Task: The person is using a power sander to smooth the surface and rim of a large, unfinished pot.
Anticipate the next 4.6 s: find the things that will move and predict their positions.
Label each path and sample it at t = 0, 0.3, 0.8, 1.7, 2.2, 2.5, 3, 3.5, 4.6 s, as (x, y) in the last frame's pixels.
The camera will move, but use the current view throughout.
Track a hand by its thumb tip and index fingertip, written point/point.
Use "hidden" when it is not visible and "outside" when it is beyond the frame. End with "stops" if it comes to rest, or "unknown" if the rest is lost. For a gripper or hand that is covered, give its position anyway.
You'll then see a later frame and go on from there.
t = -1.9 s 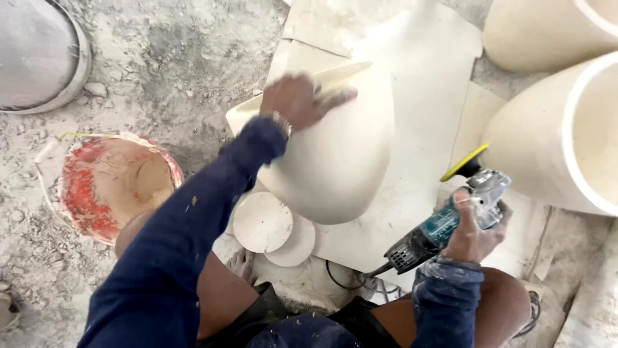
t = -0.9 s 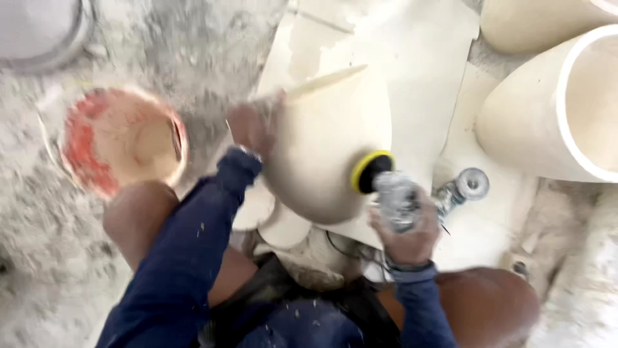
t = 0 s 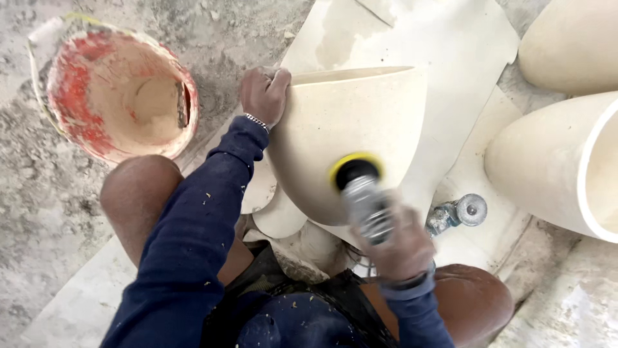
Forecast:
teal power sander with yellow pad: (369, 205) (434, 186) (441, 182) (361, 194) (415, 171) (435, 163) (370, 180) (401, 154) (474, 134)
left hand: (288, 73)/(278, 96) (276, 66)/(269, 82) (280, 74)/(269, 92) (296, 77)/(280, 95) (284, 81)/(278, 96) (287, 77)/(270, 94) (281, 75)/(283, 84) (285, 78)/(271, 86) (271, 81)/(259, 91)
right hand: (349, 219)/(386, 197) (401, 179)/(474, 169) (415, 177)/(464, 162) (347, 212)/(381, 190) (379, 186)/(438, 156) (411, 174)/(461, 148) (359, 195)/(391, 160) (385, 165)/(422, 136) (453, 126)/(489, 111)

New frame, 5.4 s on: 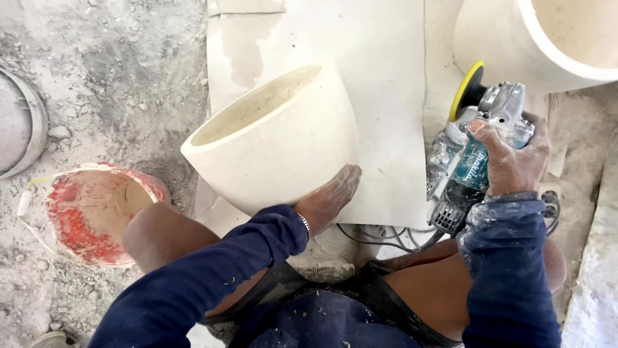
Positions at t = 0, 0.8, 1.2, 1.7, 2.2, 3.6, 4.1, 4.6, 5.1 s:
large cream pot: (277, 140) (262, 132) (250, 136) (240, 138) (241, 145) (236, 167) (238, 168) (235, 166) (230, 167)
teal power sander with yellow pad: (480, 150) (379, 171) (340, 180) (309, 178) (294, 177) (320, 123) (310, 109) (317, 95) (285, 97)
left hand: (344, 208)/(361, 183) (205, 66)/(168, 104) (185, 67)/(158, 110) (146, 92)/(141, 124) (147, 99)/(154, 124) (142, 130)/(148, 148) (150, 124)/(155, 141) (149, 127)/(156, 150) (147, 134)/(142, 156)
right hand: (473, 122)/(509, 112) (356, 184)/(390, 153) (327, 188)/(348, 157) (301, 198)/(321, 157) (285, 191)/(295, 162) (290, 135)/(342, 77) (287, 130)/(311, 78) (288, 102)/(316, 56) (272, 126)/(290, 74)

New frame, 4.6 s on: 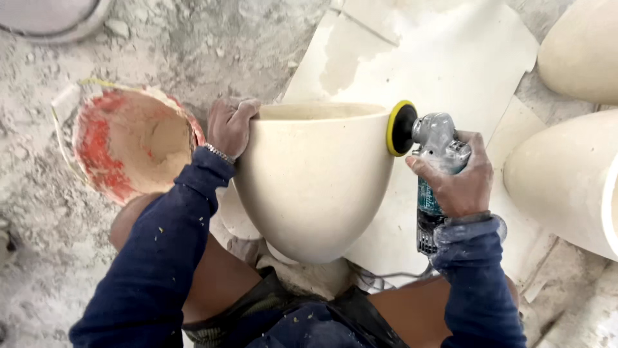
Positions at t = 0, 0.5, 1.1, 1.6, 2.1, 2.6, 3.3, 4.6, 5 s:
large cream pot: (313, 179) (311, 179) (312, 192) (303, 172) (339, 193) (352, 193) (316, 135) hidden hidden
teal power sander with yellow pad: (435, 166) (418, 159) (452, 195) (477, 231) (470, 223) (477, 219) (465, 221) (369, 225) (399, 202)
left hand: (255, 102)/(246, 125) (251, 108)/(236, 127) (381, 186)/(396, 143) (330, 260)/(352, 247) (422, 149)/(392, 126) (409, 184)/(370, 156) (275, 18)/(246, 59) unknown
right hand: (408, 158)/(451, 132) (390, 176)/(434, 142) (448, 163)/(461, 168) (466, 200)/(488, 203) (486, 200)/(493, 199) (493, 195)/(504, 196) (464, 204)/(491, 200) (359, 230)/(392, 206) (374, 214)/(417, 188)

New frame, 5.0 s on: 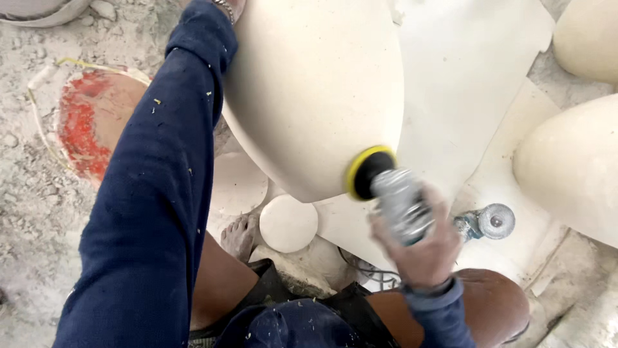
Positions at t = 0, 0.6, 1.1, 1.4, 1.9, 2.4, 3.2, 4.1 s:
large cream pot: hidden hidden (294, 98) (298, 96) (293, 100) (271, 101) (252, 91) (247, 112)
teal power sander with yellow pad: (398, 203) (353, 227) (424, 194) (404, 188) (378, 189) (373, 227) (389, 220) (362, 199)
right hand: (371, 216)/(419, 188) (343, 237)/(387, 204) (403, 188)/(432, 170) (384, 204)/(423, 175) (366, 207)/(407, 165) (359, 239)/(398, 206) (362, 224)/(398, 199) (351, 209)/(381, 182)

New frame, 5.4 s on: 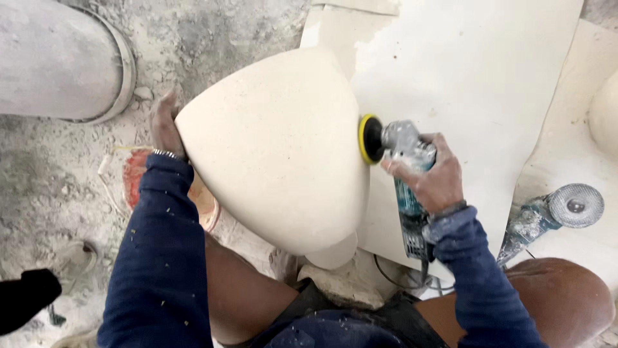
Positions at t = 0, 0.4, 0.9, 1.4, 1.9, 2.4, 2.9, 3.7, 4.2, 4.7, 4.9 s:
large cream pot: (278, 150) (287, 156) (309, 159) (318, 171) (325, 172) (323, 173) (319, 175) (373, 119) (348, 204) (353, 208) (349, 203)
teal power sander with yellow pad: (408, 174) (334, 195) (430, 210) (390, 213) (359, 214) (379, 166) (500, 165) (551, 228) (555, 232) (558, 149) (528, 115)
left hand: (174, 94)/(177, 113) (184, 94)/(197, 118) (222, 82)/(234, 113) (240, 90)/(254, 117) (242, 93)/(257, 119) (245, 95)/(255, 119) (267, 116)/(265, 122) (420, 142)/(368, 104) (363, 295)/(353, 280) (305, 188)/(284, 148) (303, 135)/(299, 105)
right hand: (380, 170)/(410, 140) (325, 220)/(355, 170) (397, 220)/(452, 184) (365, 232)/(407, 193) (346, 236)/(379, 184) (360, 191)/(402, 133) (466, 131)/(518, 106) (549, 201)/(587, 192) (559, 198)/(590, 179) (523, 140)/(546, 93) (485, 99)/(499, 44)

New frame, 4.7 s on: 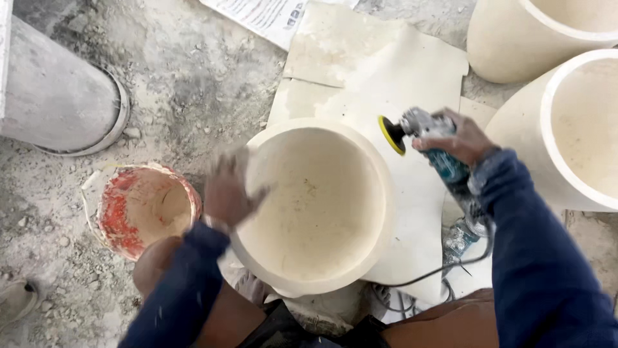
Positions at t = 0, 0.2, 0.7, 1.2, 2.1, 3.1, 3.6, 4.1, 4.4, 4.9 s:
large cream pot: (311, 207) (309, 211) (308, 208) (306, 207) (297, 205) (303, 203) (304, 196) (294, 188) (287, 186) (282, 198)
teal power sander with yellow pad: (441, 155) (418, 132) (411, 138) (433, 186) (459, 294) (450, 146) (417, 134) (433, 194) (423, 230) (443, 263)
left hand: (273, 190)/(257, 157) (273, 153)/(270, 133) (280, 152)/(270, 144) (273, 154)/(269, 147) (295, 173)/(303, 132) (255, 143)/(244, 141) (274, 135)/(272, 114) (257, 148)/(238, 133) (244, 157)/(222, 142) (254, 195)/(207, 167)
right hand: (419, 148)/(429, 122) (391, 121)/(396, 92) (385, 130)/(389, 108) (411, 172)/(422, 149) (440, 260)/(451, 250) (425, 131)/(432, 113) (391, 126)/(393, 104) (411, 176)/(419, 156) (400, 207)/(413, 189) (423, 236)/(430, 229)

